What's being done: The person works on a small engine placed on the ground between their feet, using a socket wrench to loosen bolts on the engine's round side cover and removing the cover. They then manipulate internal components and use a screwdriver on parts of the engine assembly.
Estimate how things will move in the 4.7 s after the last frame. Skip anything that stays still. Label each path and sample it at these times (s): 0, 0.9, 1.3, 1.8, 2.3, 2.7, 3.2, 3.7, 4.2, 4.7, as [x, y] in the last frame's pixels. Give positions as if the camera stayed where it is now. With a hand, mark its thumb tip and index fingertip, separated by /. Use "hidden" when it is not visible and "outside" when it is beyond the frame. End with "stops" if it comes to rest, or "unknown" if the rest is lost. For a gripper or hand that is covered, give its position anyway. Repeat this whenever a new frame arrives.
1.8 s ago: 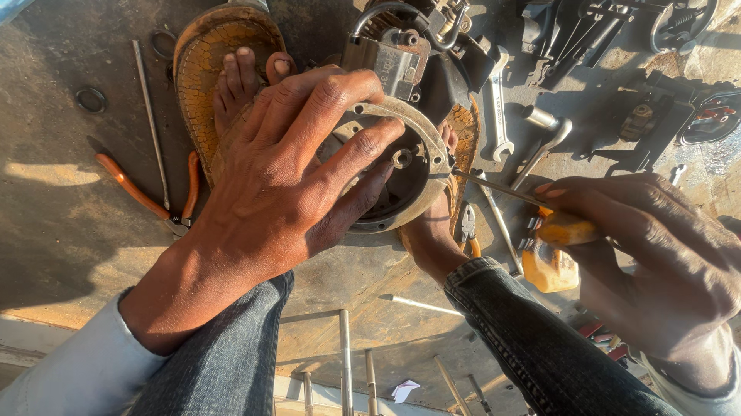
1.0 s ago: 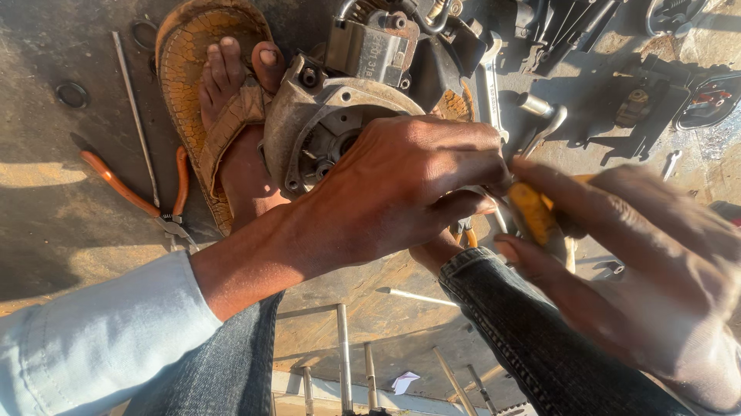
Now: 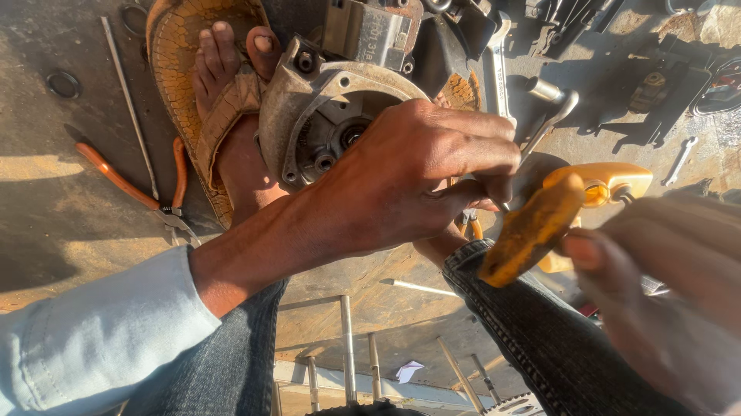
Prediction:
yellow T-handle wrench: [530, 228] [538, 226] [530, 207] [538, 219] [546, 217] [543, 208] [549, 215] [549, 199] stops
left hand: [500, 206]/[503, 196] [497, 178]/[498, 186] [479, 208]/[519, 183] [495, 184]/[493, 185] [477, 218]/[514, 182] [472, 211]/[504, 185] [476, 186]/[505, 181] [480, 185]/[513, 177] [473, 189]/[506, 179] [461, 183]/[502, 173]
right hand: [562, 239]/[569, 229] [566, 248]/[584, 241] [574, 290]/[523, 232] [573, 238]/[571, 227] [541, 212]/[557, 209] [566, 271]/[580, 241] [569, 250]/[578, 230] [577, 255]/[582, 240] [573, 258]/[572, 219] [559, 245]/[572, 217]

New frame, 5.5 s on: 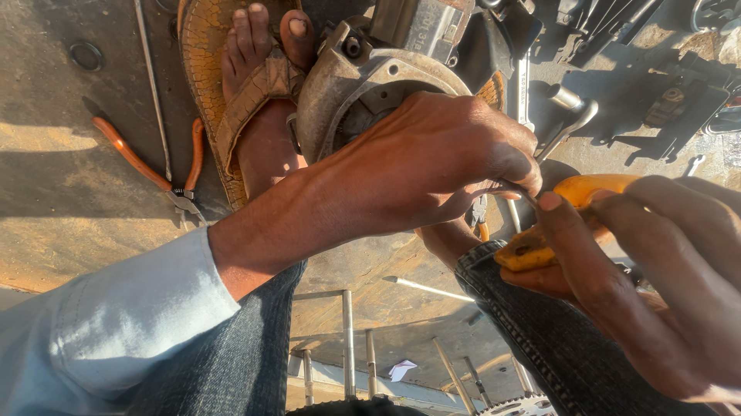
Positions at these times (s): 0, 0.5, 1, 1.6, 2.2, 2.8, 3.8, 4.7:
yellow T-handle wrench: [540, 240] [503, 168] [543, 224] [528, 215] [548, 200] [551, 198] [529, 41] [414, 117]
small engine with round metal housing: [402, 73] [423, 70] [419, 91] [425, 89] [422, 88] [424, 85] [422, 50] [415, 24]
left hand: [477, 191]/[520, 187] [463, 182]/[482, 125] [406, 223]/[483, 118] [421, 224]/[490, 121] [439, 207]/[475, 113] [432, 203]/[498, 109] [389, 93]/outside [379, 82]/[364, 6]
right hand: [554, 278]/[537, 230] [479, 270]/[466, 242] [466, 247]/[474, 247] [538, 268]/[450, 239] [526, 198]/[542, 179] [520, 183]/[493, 174] [516, 53]/outside [388, 147]/[338, 64]

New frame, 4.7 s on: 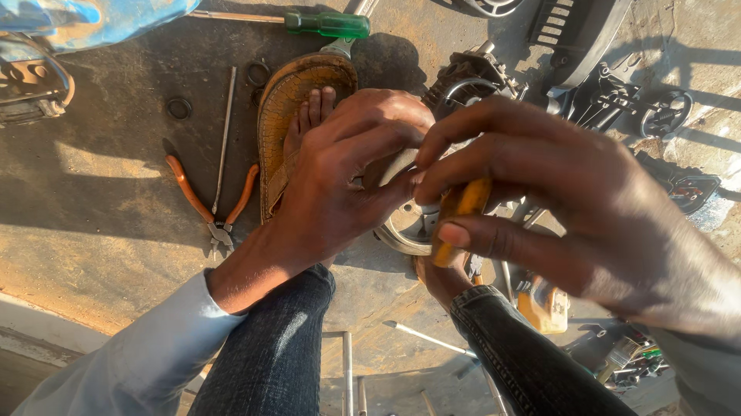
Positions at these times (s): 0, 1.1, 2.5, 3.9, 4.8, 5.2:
yellow T-handle wrench: [461, 211] [461, 201] [457, 141] [385, 167] [391, 156] [394, 152]
left hand: [429, 181]/[431, 141] [448, 174]/[454, 149] [424, 171]/[457, 153] [369, 129]/[375, 118] [358, 136]/[372, 121] [362, 170]/[378, 149]
right hand: [451, 231]/[427, 183] [463, 252]/[459, 141] [521, 240]/[486, 171] [438, 274]/[399, 194] [434, 166]/[426, 128] [402, 214]/[414, 176]

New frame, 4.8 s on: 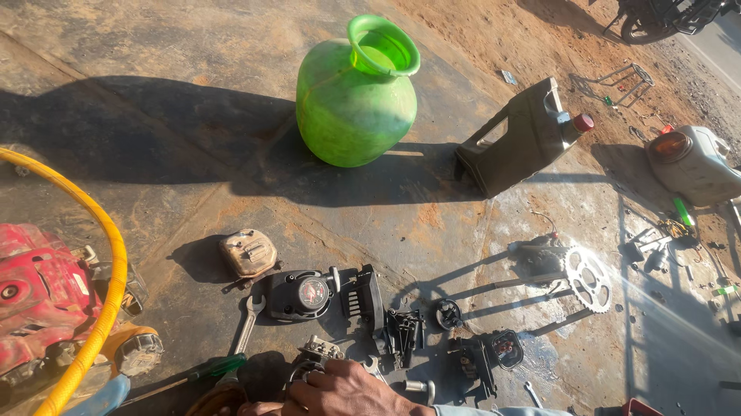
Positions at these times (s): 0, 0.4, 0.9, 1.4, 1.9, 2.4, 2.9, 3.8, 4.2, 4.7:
yellow T-handle wrench: [280, 415] outside outside outside [227, 412] outside outside hidden hidden hidden
small engine with round metal housing: [315, 370] [315, 370] [315, 370] [315, 370] [315, 370] [281, 414] [279, 415] outside outside outside
left hand: outside/[275, 404] outside outside outside/[275, 412] outside outside/[266, 402] outside outside outside outside/[244, 414]
right hand: [316, 412]/[303, 389] outside outside/[280, 409] outside outside outside outside [273, 406]/outside outside outside

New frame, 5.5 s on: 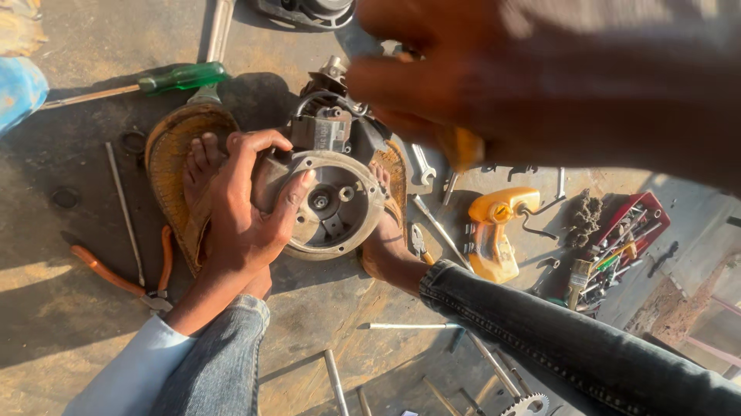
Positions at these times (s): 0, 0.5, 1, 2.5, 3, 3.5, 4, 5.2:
yellow T-handle wrench: [461, 141] [454, 167] [469, 163] hidden hidden hidden hidden hidden
round clutch assembly with spring: [519, 62] [519, 62] [519, 62] [401, 179] [394, 192] [396, 181] [357, 202] [362, 186]
small engine with round metal housing: [326, 165] [341, 151] [341, 159] [342, 136] stops
left hand: [305, 177]/[284, 149] [324, 161]/[301, 133] [322, 166]/[301, 139] [350, 200]/[353, 153] [316, 200]/[341, 147] [337, 203]/[328, 155] [311, 219]/[311, 157] [310, 210]/[309, 146]
right hand: [427, 138]/[387, 93] [447, 181]/[443, 159] [521, 103]/[544, 68] [410, 216]/[426, 130] [399, 211]/[404, 180] [411, 185]/[412, 152] [382, 200]/[369, 153] [377, 183]/[362, 162]

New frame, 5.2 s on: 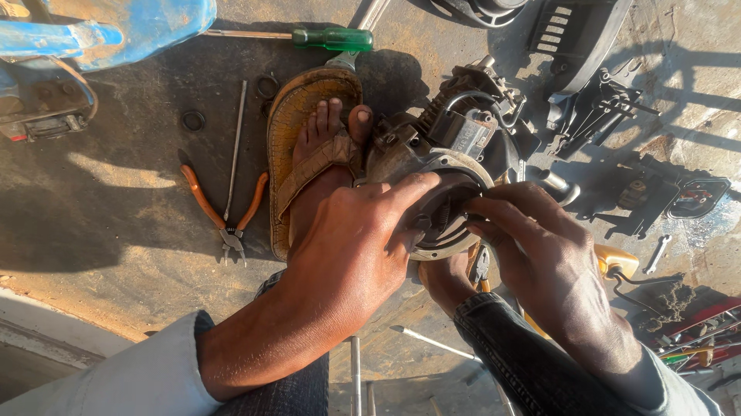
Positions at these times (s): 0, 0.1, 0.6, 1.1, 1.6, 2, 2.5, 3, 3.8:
left hand: [407, 235]/[429, 172] [409, 236]/[431, 176] [418, 234]/[426, 183] [421, 239]/[426, 189] [423, 221]/[427, 191] [400, 225]/[413, 179] [404, 239]/[416, 187] [393, 231]/[422, 173] [379, 242]/[416, 224]
right hand: [479, 227]/[472, 202] [479, 229]/[471, 206] [494, 223]/[472, 208] [492, 229]/[476, 207] [485, 221]/[469, 198] [488, 211]/[463, 197] [474, 219]/[456, 198] [467, 217]/[458, 200] [448, 221]/[469, 202]

